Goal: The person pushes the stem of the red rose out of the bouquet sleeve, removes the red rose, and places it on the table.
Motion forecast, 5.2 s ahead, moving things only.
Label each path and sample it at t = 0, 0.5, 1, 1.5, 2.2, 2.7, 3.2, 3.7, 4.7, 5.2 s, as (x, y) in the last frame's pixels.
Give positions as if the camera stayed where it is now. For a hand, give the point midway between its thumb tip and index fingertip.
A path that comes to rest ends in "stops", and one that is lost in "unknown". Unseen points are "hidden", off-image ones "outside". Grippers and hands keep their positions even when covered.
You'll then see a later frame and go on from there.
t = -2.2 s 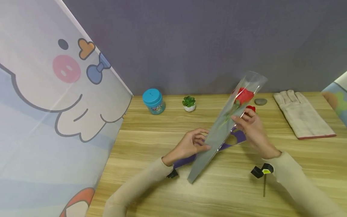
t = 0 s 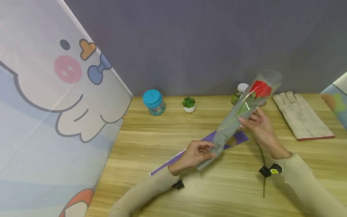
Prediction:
large red rose with leafy stem: (246, 108) (247, 107) (242, 105) (239, 102) (238, 103) (239, 101) (241, 101) (249, 96) (253, 92) (251, 93)
left hand: (217, 154) (220, 156) (219, 153) (221, 150) (222, 150) (224, 149) (223, 148) (222, 153) (225, 138) (229, 138)
right hand: (246, 111) (247, 110) (240, 114) (235, 118) (240, 114) (238, 115) (236, 118) (245, 112) (246, 109) (247, 107)

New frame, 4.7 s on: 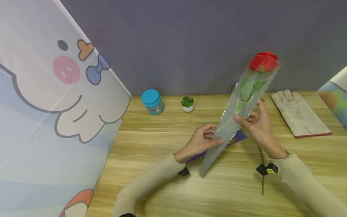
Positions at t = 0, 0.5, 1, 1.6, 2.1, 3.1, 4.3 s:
large red rose with leafy stem: (250, 91) (249, 92) (245, 95) (243, 96) (242, 97) (241, 96) (244, 92)
translucent gray bouquet sleeve: (234, 118) (233, 118) (231, 120) (229, 121) (229, 122) (227, 121) (224, 120)
right hand: (244, 107) (245, 105) (247, 102) (246, 102) (244, 103) (236, 110) (230, 118)

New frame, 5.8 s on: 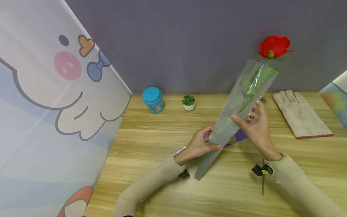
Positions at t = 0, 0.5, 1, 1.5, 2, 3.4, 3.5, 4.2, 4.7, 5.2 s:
large red rose with leafy stem: (256, 81) (250, 84) (246, 88) (245, 88) (246, 95) (259, 107) (263, 106) (288, 100) (314, 100) (312, 118)
translucent gray bouquet sleeve: (232, 118) (227, 122) (223, 126) (221, 126) (219, 129) (224, 135) (224, 135) (213, 137) (206, 136) (195, 137)
left hand: (223, 142) (226, 127) (226, 128) (224, 128) (220, 133) (221, 139) (221, 138) (210, 138) (200, 136) (194, 135)
right hand: (243, 107) (237, 110) (234, 114) (237, 112) (264, 97) (277, 95) (280, 93) (310, 87) outside (331, 96)

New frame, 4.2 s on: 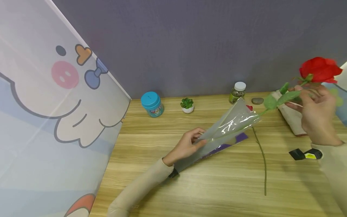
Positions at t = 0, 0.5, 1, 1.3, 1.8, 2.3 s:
large red rose with leafy stem: (284, 99) (310, 98) (310, 116) (300, 126) (280, 134) hidden
translucent gray bouquet sleeve: (212, 139) (205, 138) (194, 139) (193, 142) (191, 142) hidden
left hand: (209, 140) (199, 138) (193, 137) (190, 137) (188, 138) unknown
right hand: (305, 85) (343, 78) (326, 94) (313, 107) (284, 121) unknown

